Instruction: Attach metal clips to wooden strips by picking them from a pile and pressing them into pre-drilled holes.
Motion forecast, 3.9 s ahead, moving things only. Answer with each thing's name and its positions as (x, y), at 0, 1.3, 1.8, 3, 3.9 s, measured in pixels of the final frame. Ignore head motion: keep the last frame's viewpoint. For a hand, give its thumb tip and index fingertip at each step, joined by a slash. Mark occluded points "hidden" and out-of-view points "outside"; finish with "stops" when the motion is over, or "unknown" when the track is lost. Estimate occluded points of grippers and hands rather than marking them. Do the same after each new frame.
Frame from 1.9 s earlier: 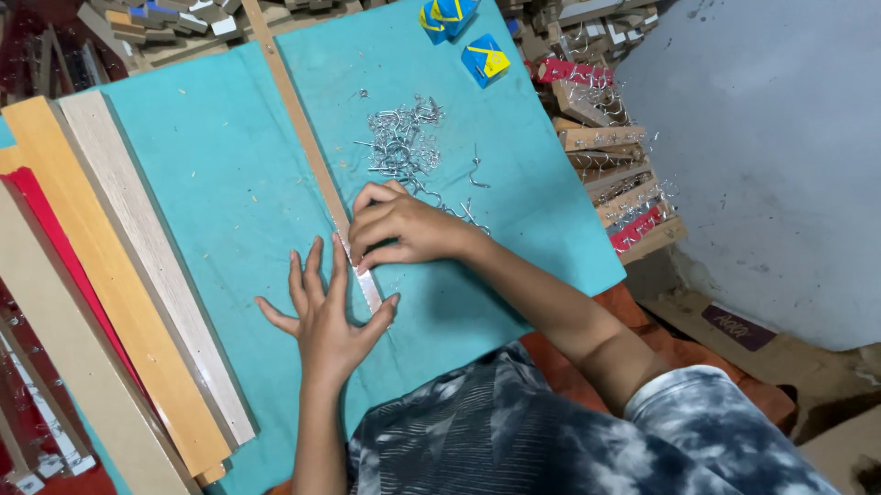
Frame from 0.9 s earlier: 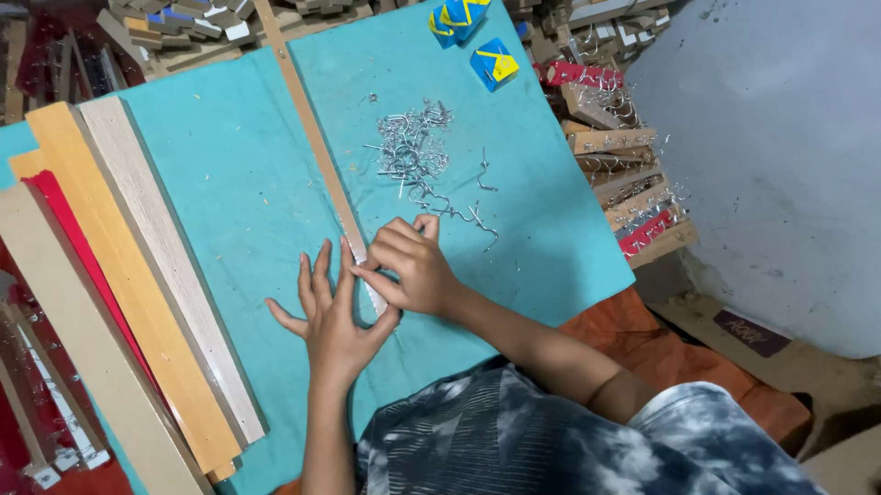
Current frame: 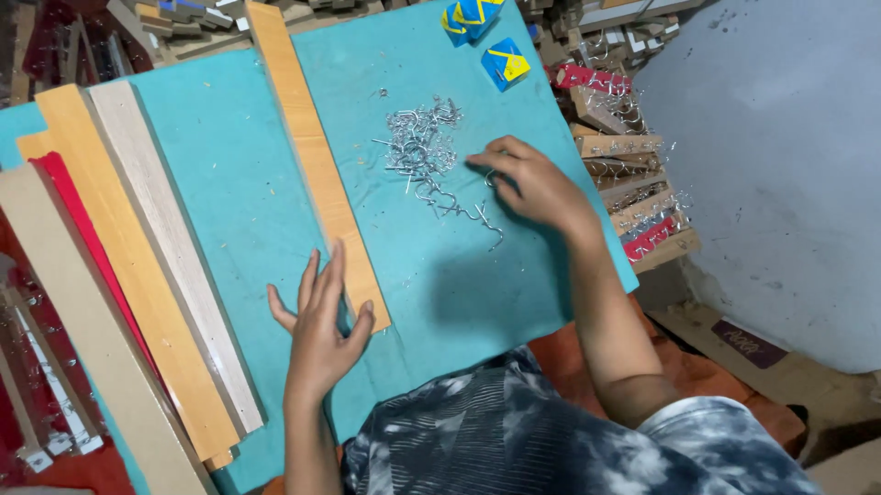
metal hook clip: (490, 177) (381, 301) (377, 306) hidden (371, 326)
left hand: (369, 308)/(335, 240) (397, 336)/(343, 240) (394, 338)/(345, 242) (393, 333)/(348, 245) (400, 336)/(335, 244)
right hand: (494, 182)/(473, 164) (403, 297)/(396, 294) (392, 309)/(387, 310) (381, 333)/(362, 304) (387, 248)/(379, 227)

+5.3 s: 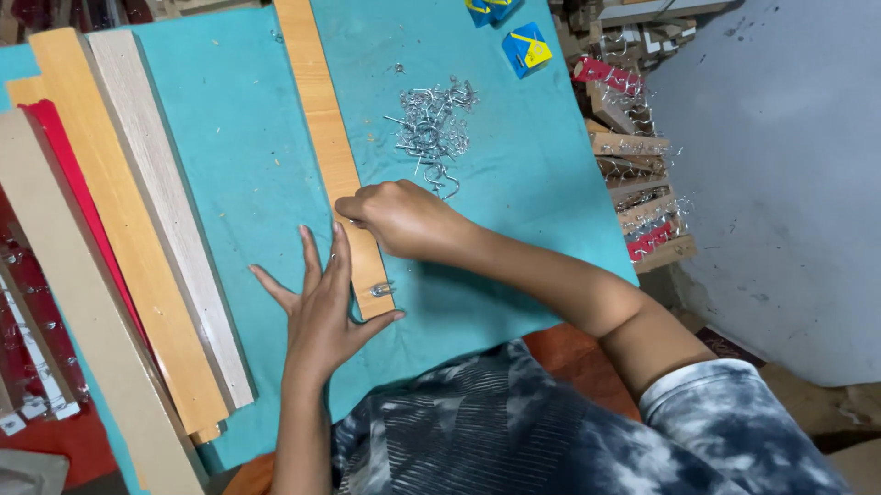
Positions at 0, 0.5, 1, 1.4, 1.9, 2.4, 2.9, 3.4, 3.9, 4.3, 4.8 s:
orange wooden strip: (332, 151) (336, 161) (337, 164) stops
metal hook clip: (355, 221) (369, 243) stops
metal hook clip: hidden hidden (356, 152) (363, 157) (339, 167) stops
metal hook clip: hidden hidden hidden hidden hidden (441, 155) (464, 145) (401, 124) (391, 106) (354, 86) (333, 76)
left hand: (396, 316)/(335, 219) (404, 340)/(348, 238) (418, 341)/(356, 250) (417, 343)/(356, 250) (412, 335)/(357, 250) stops
right hand: (357, 221)/(354, 223) (428, 233)/(428, 225) (357, 150)/(354, 142) (361, 153)/(362, 158) (363, 164)/(354, 170) (428, 167)/(435, 155) (465, 147)/(482, 141) (402, 132)/(391, 125) (395, 105)/(399, 100) (353, 82)/(356, 80) (328, 72)/(334, 72)

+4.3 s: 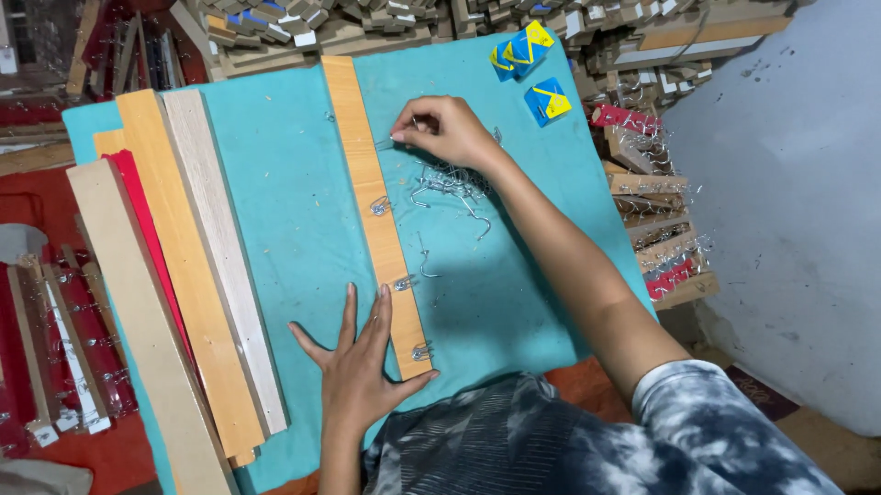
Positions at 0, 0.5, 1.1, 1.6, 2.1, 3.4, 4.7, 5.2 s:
metal hook clip: (392, 140) (374, 131) (368, 128) (326, 160) (380, 117) (348, 134) (362, 130) (361, 132)
right hand: (392, 137)/(395, 136) (370, 128)/(375, 128) (366, 128)/(372, 129) (362, 152)/(343, 156) (372, 121)/(377, 122) (386, 122)/(369, 134) (369, 130)/(367, 119) (372, 118)/(368, 135)

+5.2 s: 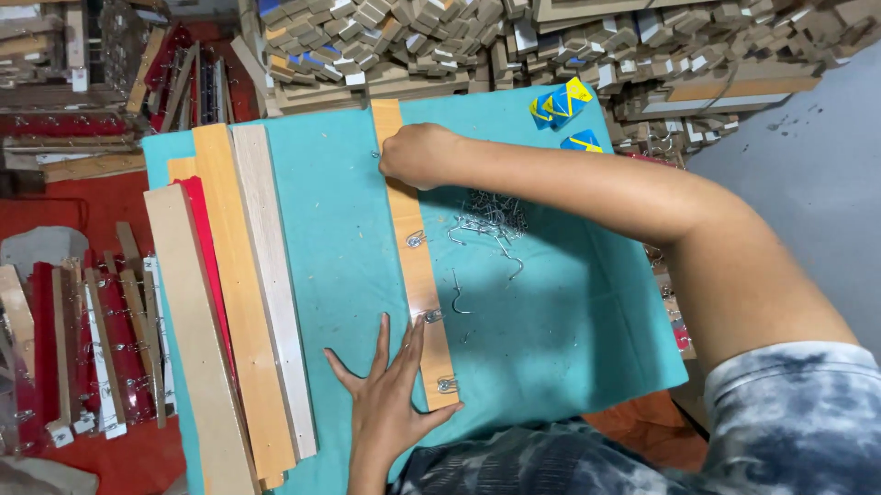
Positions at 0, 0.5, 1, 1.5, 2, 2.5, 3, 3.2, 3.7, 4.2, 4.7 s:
orange wooden strip: (413, 250) (415, 250) (419, 255) (415, 263) (413, 261) (409, 260) (409, 260) (419, 250) (685, 280) (742, 315) (698, 279)
metal hook clip: (446, 385) (446, 385) (446, 385) (446, 385) (446, 385) (446, 385) (435, 396) (436, 397) (560, 379) (648, 319) hidden
metal hook clip: (432, 316) (432, 316) (432, 316) (432, 316) (432, 316) (432, 316) (426, 321) (441, 307) (656, 332) (719, 311) hidden
metal hook clip: (416, 239) (416, 239) (416, 239) (416, 239) (416, 239) (416, 239) (412, 244) (429, 229) (716, 275) (766, 309) hidden
metal hook clip: (408, 170) (408, 172) (408, 172) (408, 172) (408, 172) (408, 172) (407, 174) (438, 160) (803, 238) (830, 307) hidden
metal hook clip: hidden hidden (459, 226) (415, 109) (409, 109) (396, 109) (402, 125) (440, 113) (860, 208) (868, 299) hidden
left hand: (466, 405)/(423, 322) (464, 406)/(422, 324) (467, 411)/(424, 326) (465, 418)/(420, 335) (465, 418)/(420, 332) (460, 416)/(418, 333) (459, 425)/(417, 336) (451, 425)/(425, 347) (565, 405)/(559, 296) (694, 346)/(708, 298) (662, 311)/(652, 268)
right hand: (416, 157)/(411, 172) (416, 179)/(394, 115) (459, 222)/(458, 222) (407, 106)/(408, 106) (404, 103)/(408, 107) (390, 110)/(393, 115) (389, 128)/(407, 110) (439, 119)/(407, 125) (784, 243)/(775, 214) (775, 304)/(788, 298) (738, 274)/(723, 283)

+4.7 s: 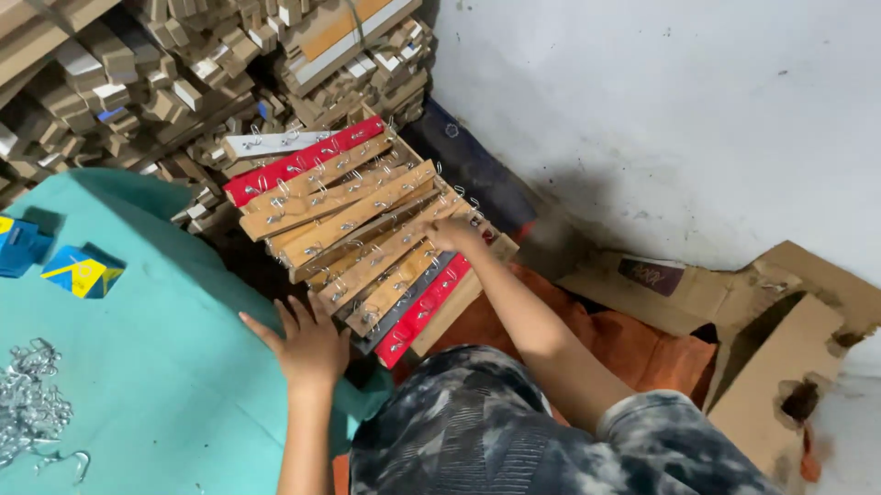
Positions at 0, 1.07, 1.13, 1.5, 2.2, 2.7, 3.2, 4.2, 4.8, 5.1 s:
orange wooden strip: (396, 249) (418, 224) (419, 229) (421, 225) (410, 230) (407, 233) (404, 246) (398, 251) (402, 243) (405, 241)
left hand: (345, 331)/(310, 295) (370, 267)/(369, 244) (373, 270)/(371, 250) (374, 272)/(369, 247) (378, 276)/(361, 247) (404, 243)/(390, 225) (430, 253)/(414, 235) (327, 319)/(316, 315) (358, 290)/(322, 269) (369, 286)/(335, 257)
right hand: (419, 227)/(430, 232) (397, 238)/(396, 221) (404, 230)/(406, 210) (411, 217)/(412, 221) (362, 237)/(355, 245) (424, 237)/(411, 195) (436, 241)/(416, 218) (360, 290)/(349, 286) (376, 292)/(369, 279) (389, 284)/(378, 270)

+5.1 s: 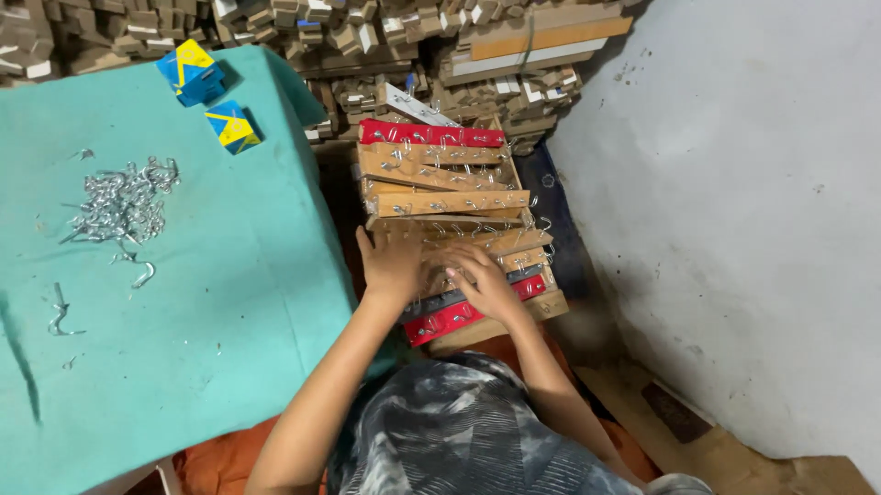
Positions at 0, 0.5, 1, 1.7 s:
orange wooden strip: (471, 247) (463, 255) (444, 257) (444, 257)
left hand: (426, 267)/(413, 227) (355, 274)/(351, 251) outside outside
right hand: (445, 274)/(442, 257) (379, 272)/(372, 259) (145, 312)/(139, 304) outside

